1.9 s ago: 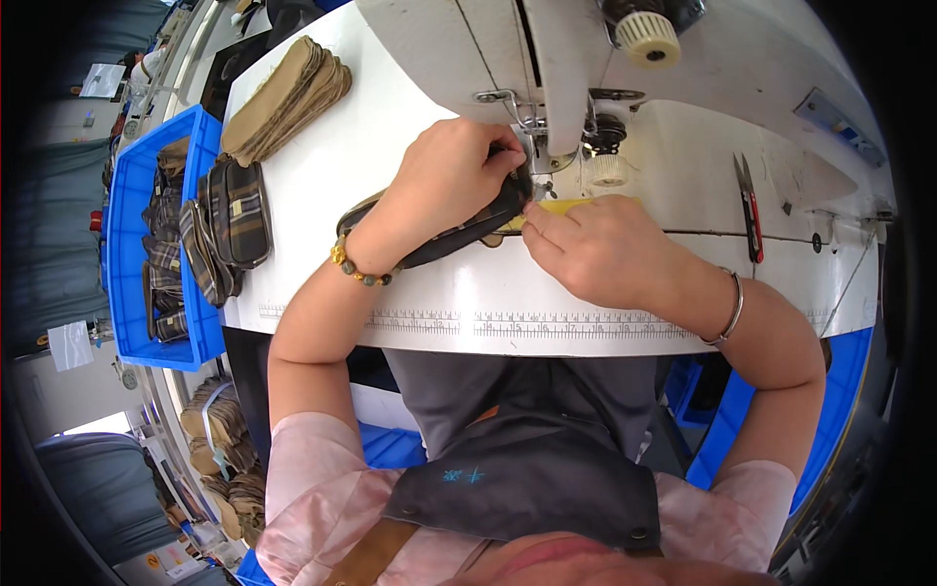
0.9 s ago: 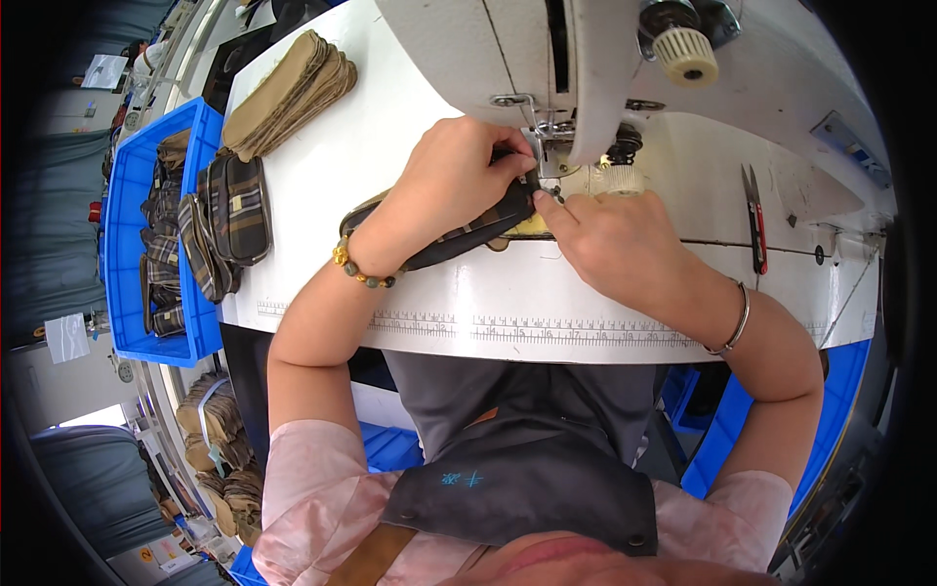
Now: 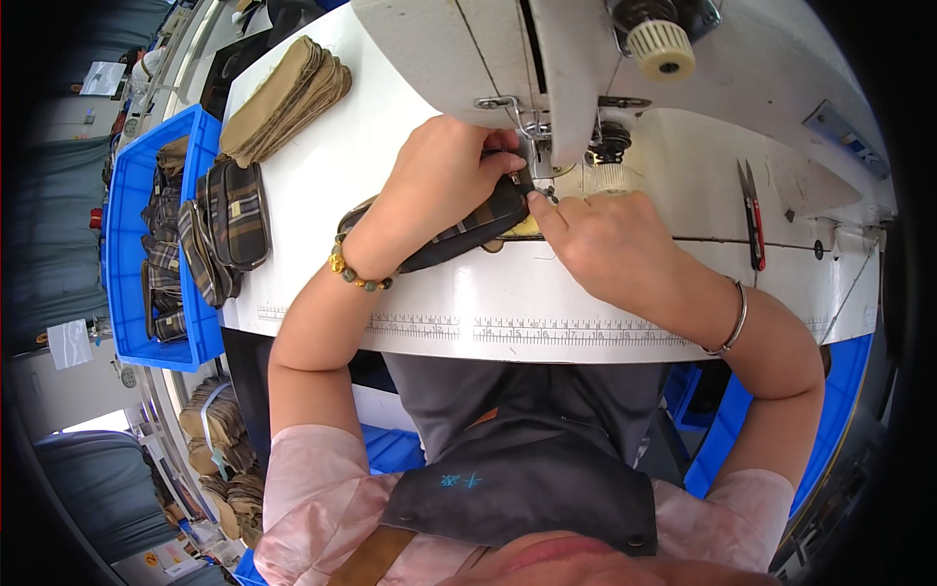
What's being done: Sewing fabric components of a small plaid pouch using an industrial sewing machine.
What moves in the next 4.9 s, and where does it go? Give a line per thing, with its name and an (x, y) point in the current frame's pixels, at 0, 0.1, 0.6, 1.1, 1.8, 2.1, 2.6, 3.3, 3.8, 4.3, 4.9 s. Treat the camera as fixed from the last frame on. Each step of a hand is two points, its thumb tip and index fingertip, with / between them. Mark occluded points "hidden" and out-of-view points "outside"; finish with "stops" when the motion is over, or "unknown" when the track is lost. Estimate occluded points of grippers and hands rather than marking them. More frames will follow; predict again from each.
dark plaid pouch piece with tan lining: (438, 224) (439, 223) (447, 193) (445, 185) (448, 194) (448, 181) (446, 180) (445, 169) (446, 164) (446, 171) (445, 181)
left hand: (513, 156)/(501, 149) (512, 159)/(500, 150) (518, 124)/(529, 107) (511, 117)/(529, 99) (513, 132)/(520, 114) (508, 115)/(529, 95) (515, 112)/(538, 86) (518, 183)/(527, 153) (514, 162)/(521, 147) (517, 153)/(520, 140) (513, 153)/(515, 139)
right hand: (560, 229)/(542, 197) (560, 230)/(542, 196) (559, 204)/(559, 195) (570, 204)/(561, 185) (568, 206)/(564, 197) (568, 202)/(565, 196) (571, 200)/(563, 188) (578, 197)/(580, 199) (561, 204)/(556, 196) (572, 212)/(538, 175) (568, 209)/(534, 174)

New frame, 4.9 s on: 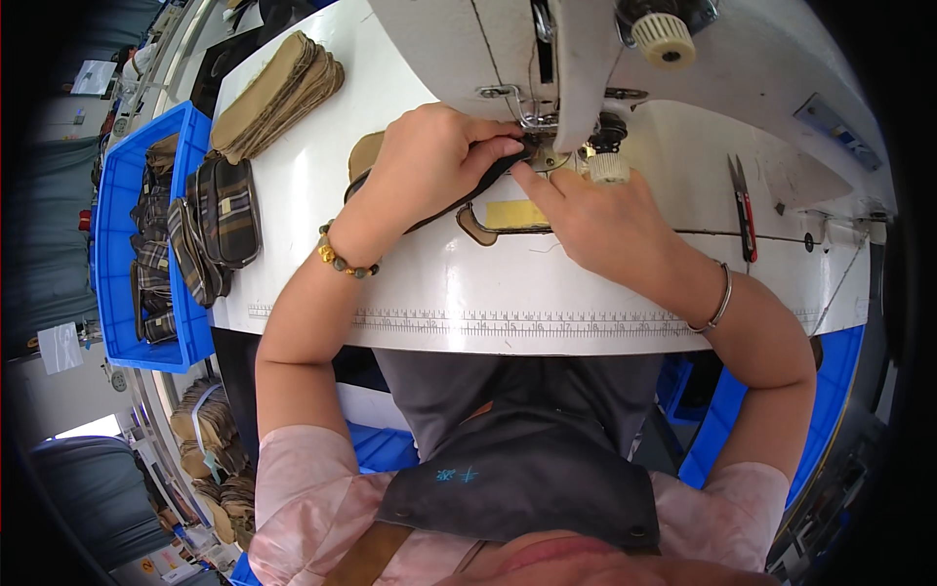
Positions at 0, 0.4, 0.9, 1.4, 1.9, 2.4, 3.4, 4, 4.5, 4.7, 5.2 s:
dark plaid pouch piece with tan lining: (438, 176) (436, 170) (437, 175) (440, 175) (439, 173) (439, 173) (439, 173) (442, 188) (452, 221) stops
left hand: (505, 148)/(507, 134) (506, 151)/(505, 132) (512, 158)/(509, 137) (516, 165)/(510, 135) (518, 147)/(513, 131) (519, 151)/(516, 131) (514, 152)/(508, 126) (507, 147)/(502, 124) (497, 152)/(497, 130) stops
right hand: (560, 203)/(527, 168) (554, 204)/(522, 170) (555, 209)/(521, 171) (559, 192)/(541, 173) (563, 173)/(551, 162) (562, 177)/(545, 162) (571, 197)/(560, 178) (562, 186)/(548, 173) (556, 208)/(527, 175) stops

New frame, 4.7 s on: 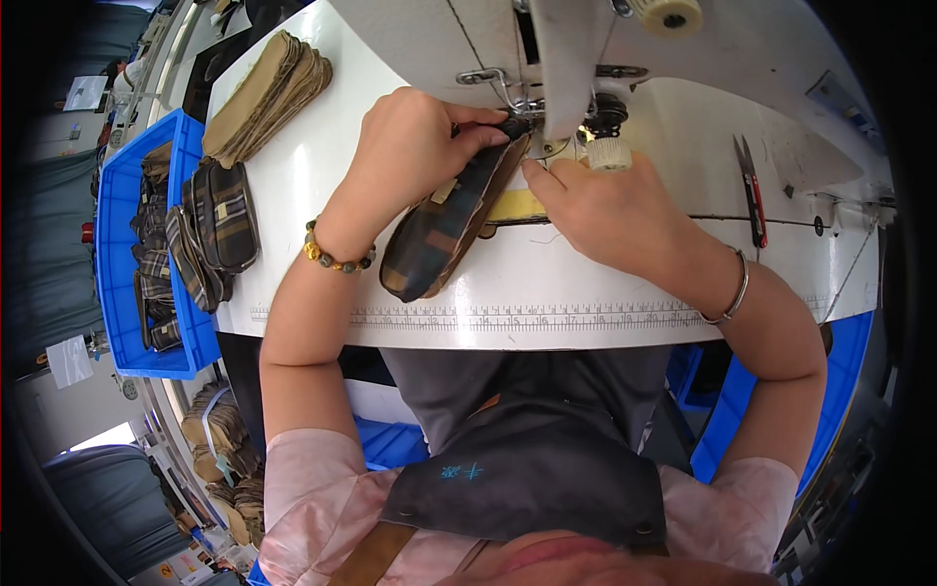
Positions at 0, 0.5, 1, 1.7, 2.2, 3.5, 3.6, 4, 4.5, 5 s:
dark plaid pouch piece with tan lining: (448, 214) (451, 210) (453, 207) (470, 215) (484, 218) (495, 209) (492, 211) (492, 202) (492, 185) (493, 183)
left hand: (488, 137)/(493, 119) (494, 137)/(491, 117) (522, 141)/(503, 110) (523, 143)/(495, 115) (506, 136)/(491, 114) (503, 322)/(519, 206) (495, 318)/(518, 212) (498, 297)/(528, 204) (494, 257)/(526, 205) (504, 257)/(532, 210)
right hand: (557, 193)/(526, 161) (552, 198)/(522, 163) (553, 199)/(546, 181) (555, 199)/(550, 190) (556, 209)/(560, 201) (550, 282)/(559, 256) (555, 288)/(556, 259) (554, 281)/(557, 254) (558, 285)/(552, 260) (558, 293)/(554, 274)

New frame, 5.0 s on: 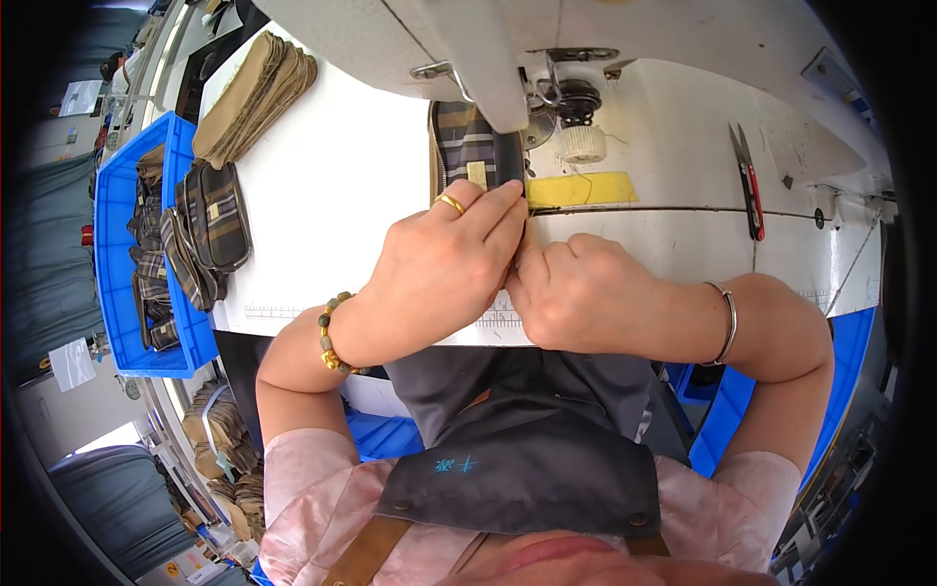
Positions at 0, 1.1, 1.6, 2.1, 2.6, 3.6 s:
dark plaid pouch piece with tan lining: (477, 176) (473, 123) (471, 115) (475, 116) (477, 117) (474, 106)
left hand: (490, 251)/(517, 203) (498, 181)/(508, 148) (498, 178)/(510, 139) (484, 202)/(506, 162) (487, 209)/(513, 174) (497, 129)/(503, 116)
right hand: (546, 286)/(543, 267) (539, 224)/(545, 210) (539, 210)/(542, 195) (549, 251)/(545, 228) (544, 260)/(539, 234) (546, 155)/(526, 144)

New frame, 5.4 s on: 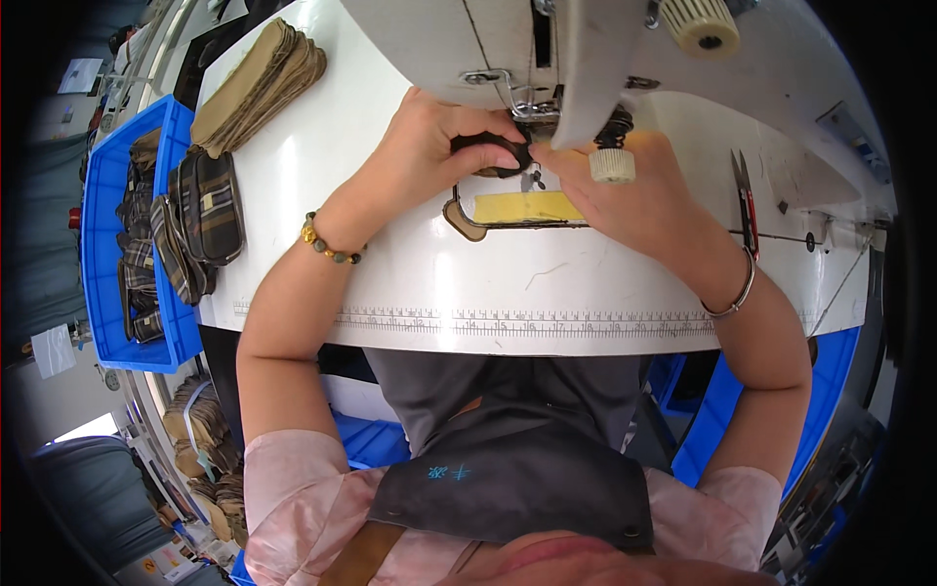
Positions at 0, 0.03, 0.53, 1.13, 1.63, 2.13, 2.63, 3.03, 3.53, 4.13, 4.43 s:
left hand: (511, 161)/(509, 143) (512, 163)/(511, 145) (512, 150)/(516, 134) (509, 150)/(511, 133) (507, 141)/(508, 123) (510, 138)/(510, 118) (512, 131)/(508, 113) (515, 132)/(510, 111) (513, 139)/(512, 116) (508, 131)/(509, 110) (508, 129)/(507, 108)
right hand: (565, 181)/(585, 182) (567, 181)/(585, 182) (565, 194)/(553, 187) (557, 189)/(552, 185) (550, 184)/(540, 175) (550, 165)/(556, 165) (549, 148)/(532, 138) (519, 154)/(532, 142) (567, 184)/(544, 156) (568, 179)/(541, 148) (567, 175)/(551, 158)

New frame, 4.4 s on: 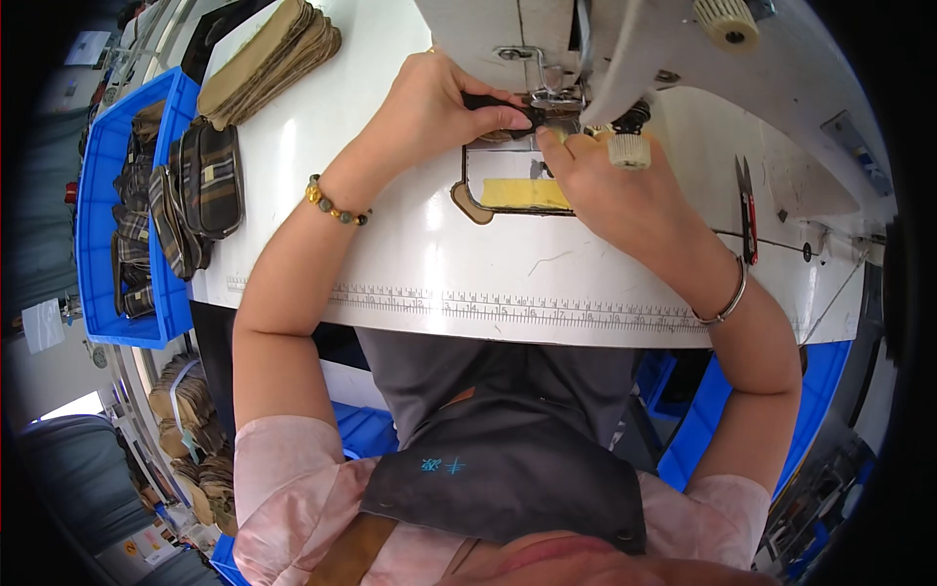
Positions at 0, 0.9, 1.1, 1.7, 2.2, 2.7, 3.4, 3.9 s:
dark plaid pouch piece with tan lining: (489, 100) (460, 99) (457, 99) (453, 99) (452, 104) (448, 112) (446, 118) (444, 132)
left hand: (519, 118)/(519, 98) (512, 121)/(507, 105) (508, 115)/(506, 96) (517, 117)/(505, 92) (524, 125)/(501, 102) (518, 122)/(491, 107) (488, 156)/(510, 133) (463, 127)/(504, 120)
right hand: (574, 167)/(559, 150) (569, 180)/(568, 174) (566, 182)/(544, 153) (560, 182)/(529, 144) (563, 178)/(539, 142) (567, 178)/(550, 159) (553, 189)/(545, 167) (547, 188)/(523, 160)

